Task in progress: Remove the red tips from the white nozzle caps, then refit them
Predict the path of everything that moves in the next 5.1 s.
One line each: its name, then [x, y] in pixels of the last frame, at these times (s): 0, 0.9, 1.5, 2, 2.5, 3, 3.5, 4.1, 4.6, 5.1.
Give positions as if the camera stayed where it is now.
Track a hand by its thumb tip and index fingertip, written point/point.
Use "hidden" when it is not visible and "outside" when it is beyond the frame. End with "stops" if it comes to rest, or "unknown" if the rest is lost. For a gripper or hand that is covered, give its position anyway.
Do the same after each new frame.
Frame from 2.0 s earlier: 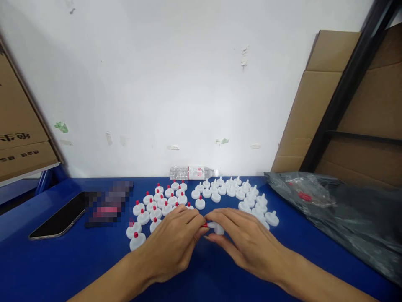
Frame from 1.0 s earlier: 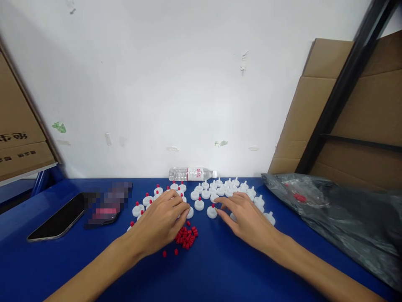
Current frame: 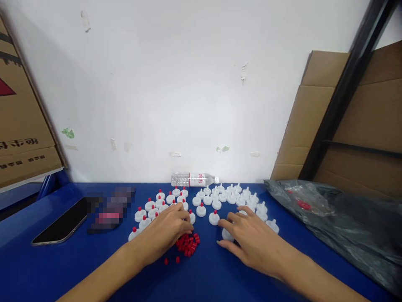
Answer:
white nozzle cap: [227, 234] [219, 237] [216, 228] [217, 226] [220, 235] [218, 233] [199, 222] [198, 233] [198, 228] [196, 229]
white nozzle cap: hidden hidden hidden hidden hidden hidden hidden [243, 223] [235, 228] [226, 231]
left hand: [191, 227]/[190, 239] [189, 230]/[199, 239] [198, 219]/[209, 218] [205, 229]/[213, 229] [202, 234]/[208, 241] [202, 231]/[208, 242] [183, 217]/[201, 220] [194, 224]/[200, 226] [194, 221]/[199, 223] [188, 220]/[198, 224]
right hand: [220, 239]/[222, 232] [219, 239]/[215, 241] [216, 241]/[209, 241] [220, 237]/[209, 235] [219, 246]/[228, 251] [218, 243]/[221, 245] [219, 220]/[219, 223] [229, 218]/[233, 216] [230, 230]/[230, 227] [219, 234]/[219, 231]

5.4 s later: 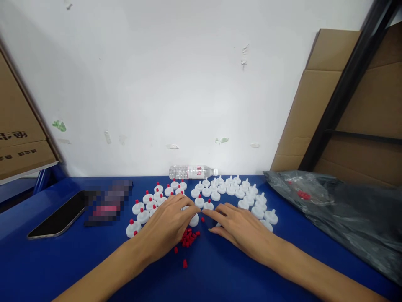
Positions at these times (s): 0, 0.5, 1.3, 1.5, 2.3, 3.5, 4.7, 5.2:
white nozzle cap: [219, 226] [217, 228] [215, 233] [216, 232] [222, 232] [222, 237] [192, 185] [195, 189]
small red tip: [203, 220] [209, 225] [207, 223] [208, 224] [214, 229] hidden hidden hidden
left hand: [188, 212]/[200, 214] [193, 215]/[204, 215] [206, 224]/[207, 225] [206, 222]/[208, 222] [209, 231]/[208, 239] [207, 240]/[214, 252] [193, 184]/[194, 177] [198, 184]/[194, 186]
right hand: [213, 230]/[205, 216] [211, 227]/[211, 226] [209, 220]/[206, 230] [210, 218]/[205, 223] [210, 211]/[208, 219] [215, 206]/[205, 239] [233, 192]/[233, 199] [230, 196]/[231, 201]

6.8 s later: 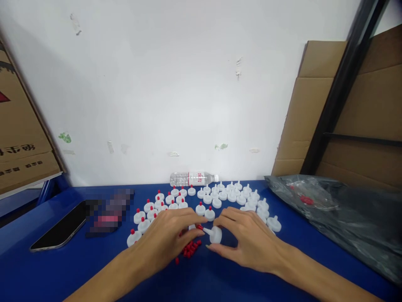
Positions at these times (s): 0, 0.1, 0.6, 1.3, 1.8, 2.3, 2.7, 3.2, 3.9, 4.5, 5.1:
white nozzle cap: [215, 235] [215, 236] [213, 235] [213, 241] [191, 194] [191, 200] stops
white nozzle cap: hidden hidden hidden hidden hidden hidden hidden hidden [227, 220] [216, 236] [209, 242]
small red tip: [200, 227] [200, 228] [202, 233] [192, 204] [187, 190] [189, 192] stops
small red tip: hidden hidden hidden hidden hidden hidden hidden hidden hidden [207, 228] [198, 243]
left hand: [203, 234]/[208, 227] [204, 235]/[209, 233] [204, 235]/[202, 241] [208, 235]/[198, 257] [190, 191]/[191, 193] [184, 200]/[197, 197] [198, 241]/[199, 243] [198, 244]/[200, 249] [200, 227]/[204, 227] [203, 230]/[209, 235] [193, 232]/[206, 241]
right hand: [212, 246]/[216, 232] [212, 248]/[216, 233] [212, 250]/[208, 228] [213, 253]/[206, 229] [219, 212]/[214, 192] [220, 221]/[215, 199] [219, 226]/[213, 202] [219, 221]/[214, 202] [219, 226]/[218, 220] [213, 249]/[210, 236] [213, 258]/[208, 246]

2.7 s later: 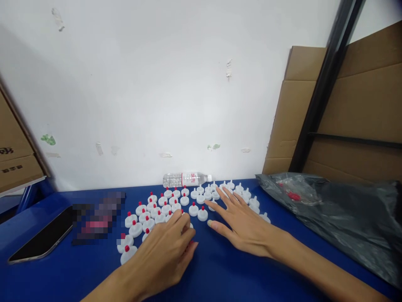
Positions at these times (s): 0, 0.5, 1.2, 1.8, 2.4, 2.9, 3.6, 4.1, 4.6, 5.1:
white nozzle cap: hidden hidden [219, 219] [207, 236] [201, 242] [207, 228] [209, 243] [204, 235] [198, 199] [194, 201]
small red tip: hidden hidden hidden [200, 228] [191, 244] [197, 228] hidden hidden hidden hidden
left hand: [191, 242]/[191, 244] [190, 245]/[193, 250] [191, 228]/[196, 227] [194, 231]/[200, 235] [185, 233]/[198, 241] [192, 233]/[196, 236] [196, 244]/[194, 264] [191, 233]/[189, 248] [158, 208]/[174, 186] [158, 211]/[174, 197]
right hand: [211, 226]/[205, 202] [211, 221]/[206, 202] [210, 226]/[209, 220] [204, 249]/[201, 236] [203, 258]/[199, 246] [208, 241]/[203, 231] [214, 258]/[203, 260] [204, 239]/[195, 242] [195, 193]/[197, 203] [171, 195]/[189, 204]

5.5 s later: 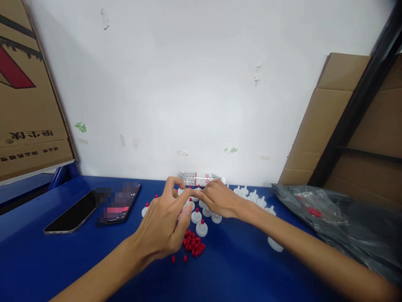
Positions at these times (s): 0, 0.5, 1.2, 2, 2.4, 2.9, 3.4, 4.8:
white nozzle cap: hidden hidden [237, 208] [226, 236] [222, 239] [219, 229] [234, 204] [215, 202]
white nozzle cap: hidden hidden hidden [256, 217] [256, 217] [256, 217] hidden [244, 222]
small red tip: hidden hidden hidden [217, 231] [215, 232] [213, 228] [234, 200] [215, 195]
left hand: [188, 204]/[196, 197] [186, 216]/[187, 224] [181, 236]/[185, 245] [214, 233]/[217, 235] [206, 232]/[212, 245] [206, 230]/[207, 235] [189, 247]/[171, 256] [203, 227]/[206, 230]
right hand: [194, 193]/[209, 207] [214, 186]/[213, 190] [228, 212]/[229, 204] [224, 249]/[227, 242] [223, 243]/[225, 255] [223, 236]/[218, 242] [234, 213]/[227, 206] [239, 225]/[245, 221]

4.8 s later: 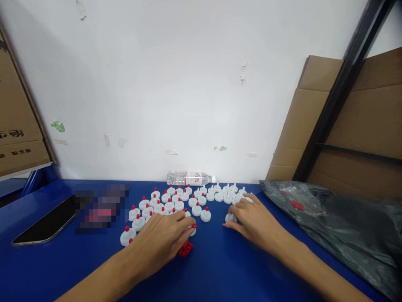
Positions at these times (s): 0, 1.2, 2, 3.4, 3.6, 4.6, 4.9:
white nozzle cap: [231, 219] [212, 235] [208, 241] [196, 221] stops
small red tip: hidden [201, 233] [200, 234] [197, 214] stops
left hand: [189, 227]/[192, 230] [197, 237]/[196, 246] [202, 239]/[195, 257] [184, 222]/[189, 228] [182, 234]/[185, 241] [190, 254]/[187, 258] [188, 249]/[184, 258]
right hand: [226, 222]/[232, 219] [208, 252]/[204, 225] [205, 250]/[199, 237] [222, 210]/[215, 201] [224, 208]/[223, 200] [220, 211]/[223, 208] [220, 216]/[218, 210]

